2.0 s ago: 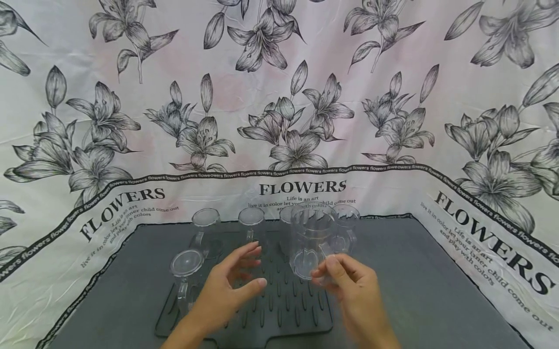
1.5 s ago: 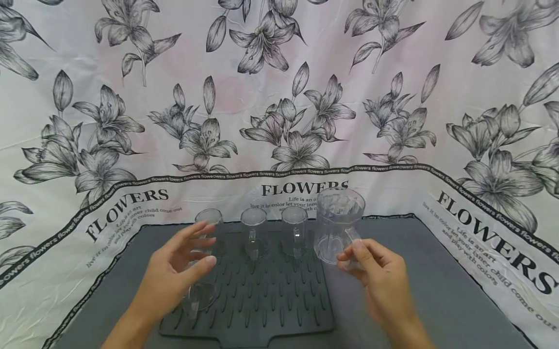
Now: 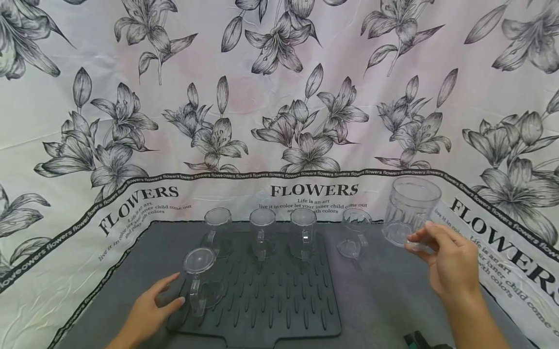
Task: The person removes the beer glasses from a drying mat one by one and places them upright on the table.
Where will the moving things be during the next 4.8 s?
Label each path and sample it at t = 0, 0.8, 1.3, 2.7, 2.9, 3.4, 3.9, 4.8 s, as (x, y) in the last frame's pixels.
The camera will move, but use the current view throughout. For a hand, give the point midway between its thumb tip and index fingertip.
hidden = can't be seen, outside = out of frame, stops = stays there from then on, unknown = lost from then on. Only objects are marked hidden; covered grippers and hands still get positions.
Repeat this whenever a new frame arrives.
clear beer mug: (410, 212) (402, 210) (402, 214) (393, 237) stops
left hand: (189, 282) (197, 307) (197, 312) stops
right hand: (422, 224) (417, 223) (416, 225) (405, 245) (403, 246) (407, 246) (426, 239) (430, 244)

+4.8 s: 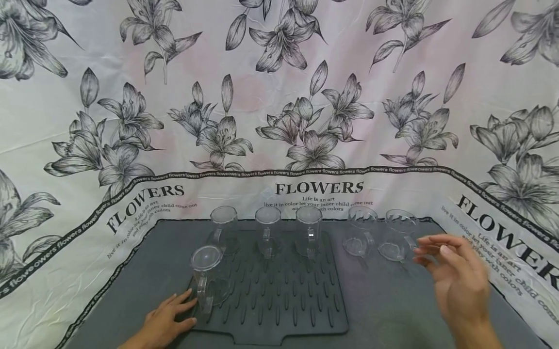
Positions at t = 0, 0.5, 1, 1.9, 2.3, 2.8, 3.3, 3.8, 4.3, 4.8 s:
right hand: (438, 242) (411, 248) (360, 248) (272, 266) (250, 275) (237, 284) (224, 290) (214, 296) (205, 298) (201, 299)

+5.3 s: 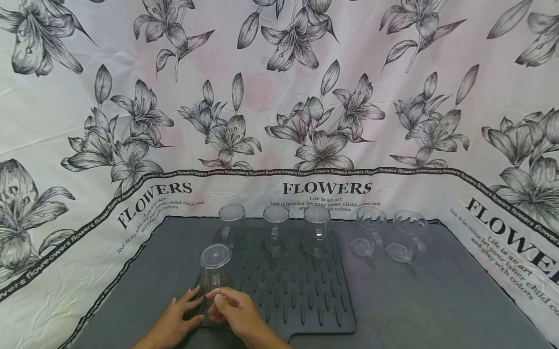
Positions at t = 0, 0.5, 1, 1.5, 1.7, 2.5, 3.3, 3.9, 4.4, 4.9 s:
clear beer mug: (218, 272) (234, 266) (264, 251) (313, 235) (326, 230) (340, 234) (324, 239) (307, 244) (295, 237) (309, 242)
left hand: (212, 306) (212, 306) (212, 306) (212, 306) (212, 306) (212, 306) (264, 247) (278, 239) (271, 243) (289, 251)
right hand: (217, 296) (237, 291) (270, 278) (312, 264) (328, 258) (340, 264) (320, 275) (310, 283) (342, 251) (343, 253)

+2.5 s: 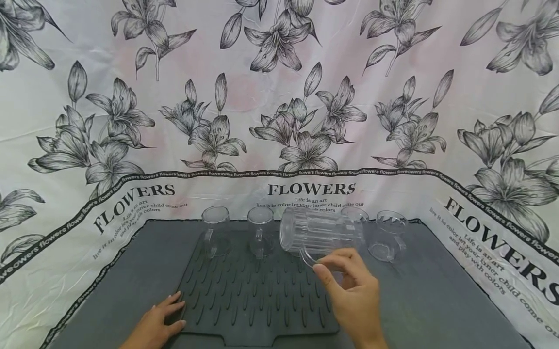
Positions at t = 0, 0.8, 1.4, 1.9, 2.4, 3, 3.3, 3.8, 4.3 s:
clear beer mug: (321, 234) (305, 238) (289, 245) (277, 237) (291, 242) (292, 243) (304, 234) (325, 229) (344, 225)
left hand: (194, 310) (246, 248) (260, 240) (253, 244) (271, 252) (282, 260) (263, 264) (227, 269) (210, 278)
right hand: (320, 264) (301, 275) (290, 283) (322, 250) (323, 252) (320, 269) (329, 268) (346, 260) (363, 259)

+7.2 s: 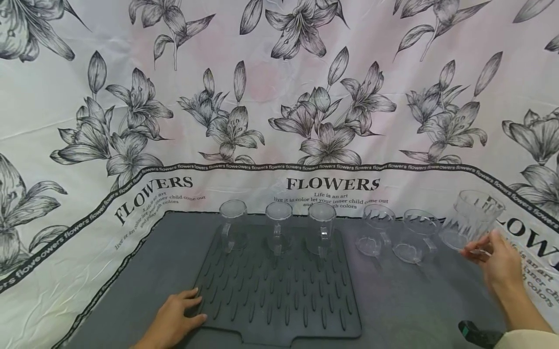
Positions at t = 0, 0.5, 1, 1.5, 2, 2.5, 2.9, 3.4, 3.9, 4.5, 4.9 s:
clear beer mug: (469, 221) (458, 234) (450, 238) stops
right hand: (486, 235) (471, 245) (465, 251) (467, 253) (501, 248) (424, 224) (375, 222) (345, 229) (333, 236) (326, 237) (325, 243)

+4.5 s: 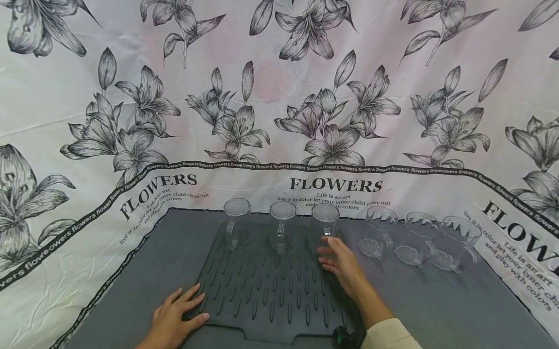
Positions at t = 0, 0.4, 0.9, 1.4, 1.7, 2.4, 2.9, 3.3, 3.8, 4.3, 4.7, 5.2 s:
clear beer mug: (325, 230) (326, 231) (332, 235) (335, 234) (339, 235) (361, 227) (369, 228) (370, 230) (367, 230) (352, 234) (338, 242) (325, 245)
right hand: (329, 237) (328, 243) (335, 248) (338, 250) (342, 254) (362, 253) (370, 258) (366, 262) (360, 266) (347, 275) (340, 284) (342, 283)

